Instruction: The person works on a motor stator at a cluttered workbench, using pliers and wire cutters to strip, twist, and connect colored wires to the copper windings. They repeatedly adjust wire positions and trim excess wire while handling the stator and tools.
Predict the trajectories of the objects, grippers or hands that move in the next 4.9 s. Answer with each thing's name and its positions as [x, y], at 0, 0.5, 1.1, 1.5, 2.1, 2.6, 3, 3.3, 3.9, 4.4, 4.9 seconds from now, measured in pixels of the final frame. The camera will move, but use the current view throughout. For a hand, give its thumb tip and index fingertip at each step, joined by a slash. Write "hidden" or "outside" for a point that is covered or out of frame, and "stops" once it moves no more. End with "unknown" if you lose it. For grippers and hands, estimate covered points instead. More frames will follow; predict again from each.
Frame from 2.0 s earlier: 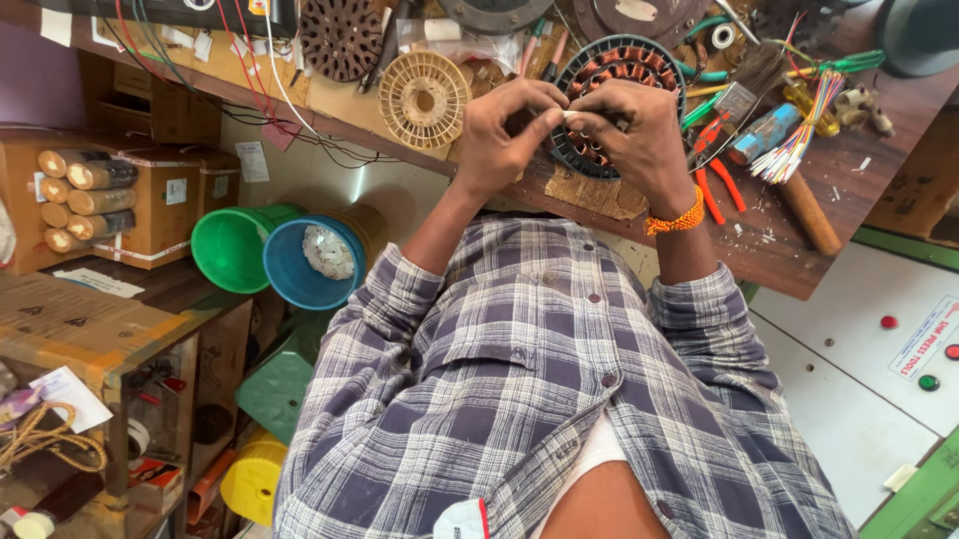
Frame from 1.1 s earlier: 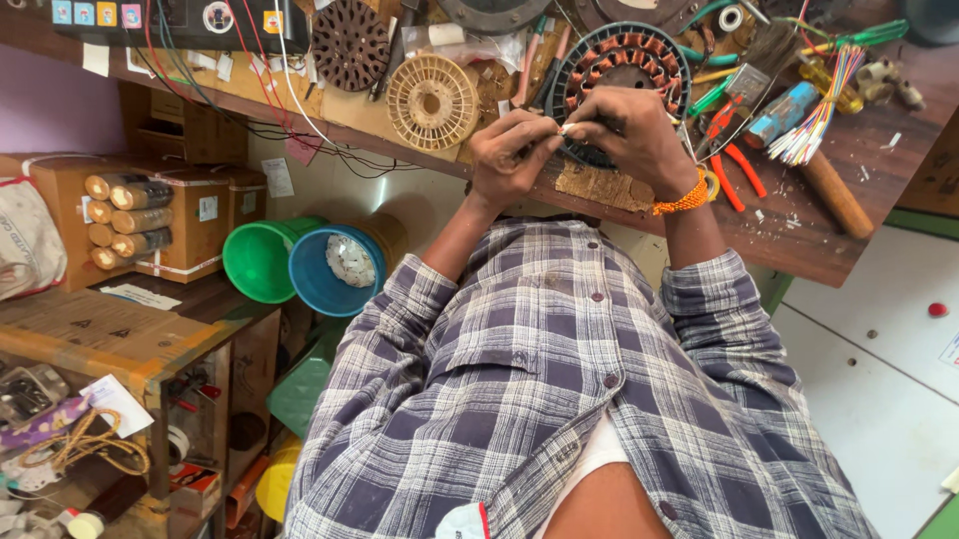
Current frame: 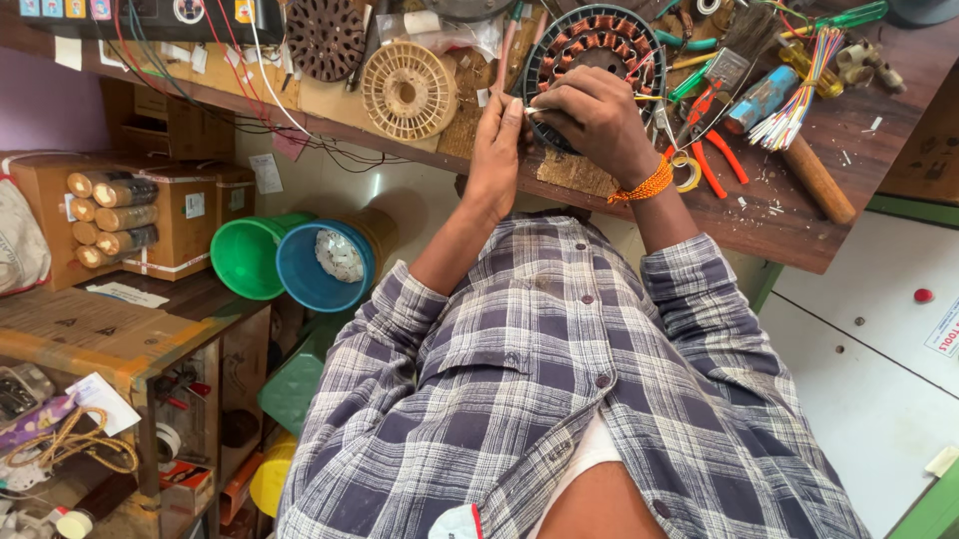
colored stator lead wires with white sleeves: [536, 111] [544, 121] [558, 99] [549, 92] [529, 77] stops
grey-green test wire: [156, 66] [156, 66] [156, 66] [156, 66] [156, 66] [156, 66] [156, 66] [156, 66] [156, 66] [139, 172] [240, 181]
left hand: [516, 100]/[526, 114] [527, 122]/[524, 117] [538, 93]/[539, 97] [538, 93]/[532, 92] [441, 132]/[420, 116] [367, 224]/[371, 226] [337, 235]/[336, 232] [302, 195]/[308, 194] [190, 137]/[190, 134] [194, 111]/[166, 92] [320, 181]/[326, 178]
right hand: [538, 116]/[541, 101] [540, 119]/[544, 116] [546, 115]/[549, 91] [550, 86]/[556, 86] [601, 36]/[579, 38] [601, 107]/[596, 108] [490, 219]/[487, 219] [465, 267]/[467, 267] [466, 308]/[464, 306] [467, 295]/[467, 290] [466, 304]/[467, 299]

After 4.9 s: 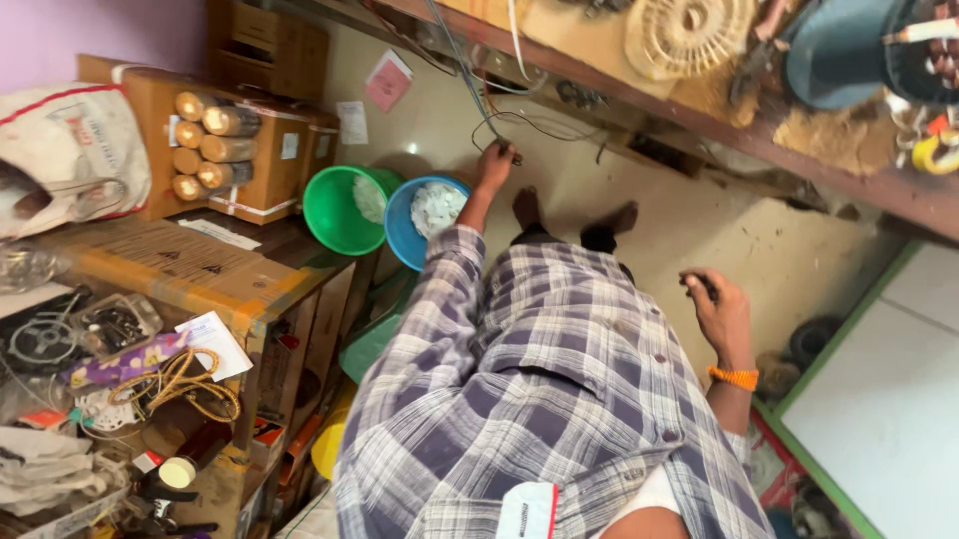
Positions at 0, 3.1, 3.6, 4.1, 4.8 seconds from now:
grey-green test wire: [482, 111] [648, 131] [613, 110] [724, 150] [796, 163]
black test wire: [551, 127] hidden hidden hidden [865, 282]
left hand: [526, 127]/[525, 125] [565, 87]/[572, 76] [608, 73]/[604, 59] [713, 134]/[700, 125] [947, 179]/outside
right hand: [691, 279]/[687, 274] outside outside outside [918, 331]/[918, 321]

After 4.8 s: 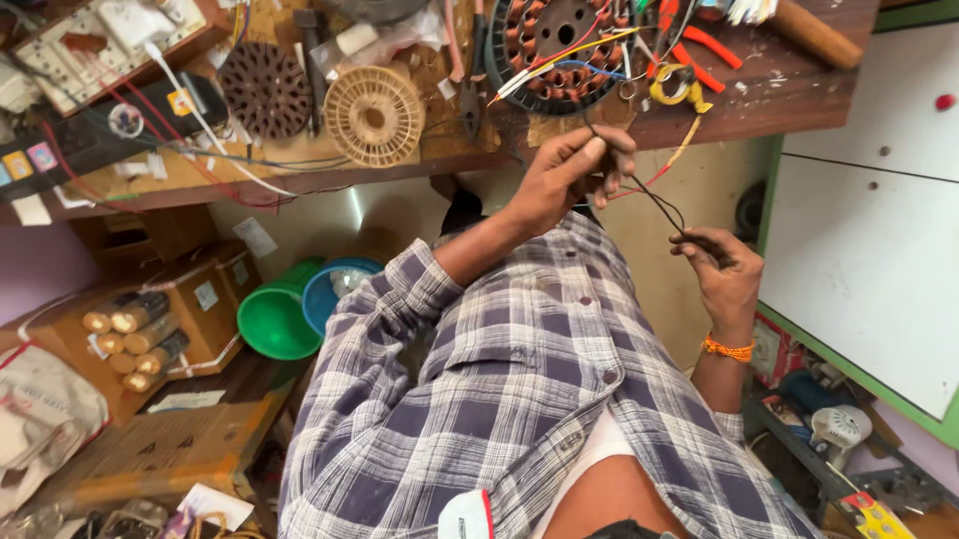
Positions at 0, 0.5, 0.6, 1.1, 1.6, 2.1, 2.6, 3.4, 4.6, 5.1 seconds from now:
colored stator lead wires with white sleeves: [547, 64] [547, 64] [547, 64] [547, 64] [547, 64] [547, 64] [558, 48] [548, 64] [519, 43] [523, 53]
grey-green test wire: [517, 162] [517, 151] [516, 149] [551, 177] [476, 115] [521, 135] [535, 144] [540, 151] [530, 135] [531, 135]
black test wire: [656, 201] [621, 144] [616, 129] [581, 127] [558, 132] [593, 118] [613, 166] hidden [627, 113] [636, 123]
left hand: [598, 143]/[632, 145] [607, 151]/[618, 145] [602, 142]/[608, 129] [569, 120]/[577, 110] [535, 113]/[544, 110] [439, 98]/[427, 78] [519, 66]/[514, 48] [527, 75]/[527, 61] [516, 62]/[499, 44] [506, 41]/[510, 36]
right hand: [687, 237]/[686, 227] [627, 115]/[617, 114] [630, 101]/[623, 102] [588, 121]/[585, 106] [565, 126]/[565, 140] [596, 125]/[595, 117] [546, 76]/[543, 55] [551, 65]/[552, 51] [525, 39]/[520, 28] [533, 45]/[525, 37]

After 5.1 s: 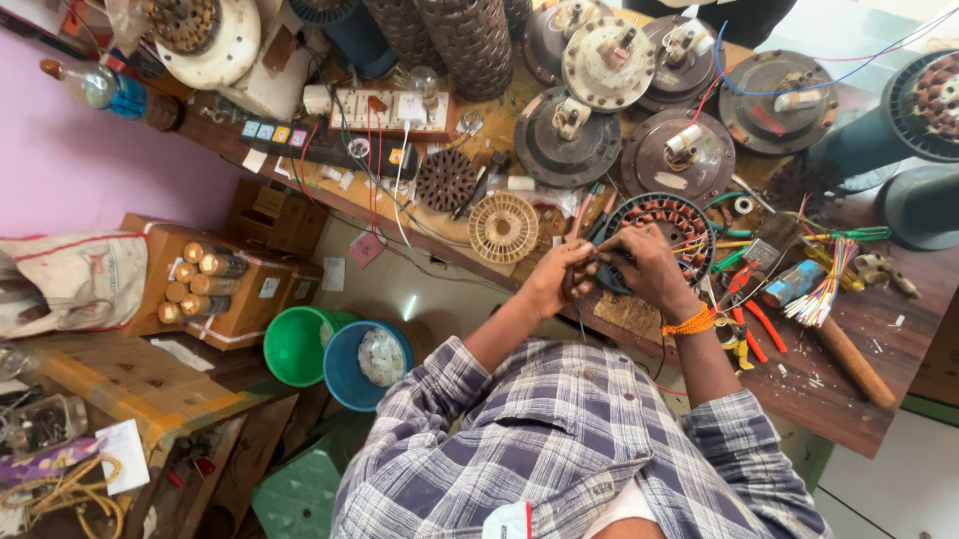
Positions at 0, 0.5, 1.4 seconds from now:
colored stator lead wires with white sleeves: [599, 253] [645, 237] hidden
black test wire: [662, 352] [692, 345] hidden
left hand: [593, 244]/[598, 244] [645, 242]/[637, 239] [395, 222]/[400, 229]
right hand: [610, 258]/[607, 249] [652, 243]/[655, 239] [673, 218]/[680, 212]

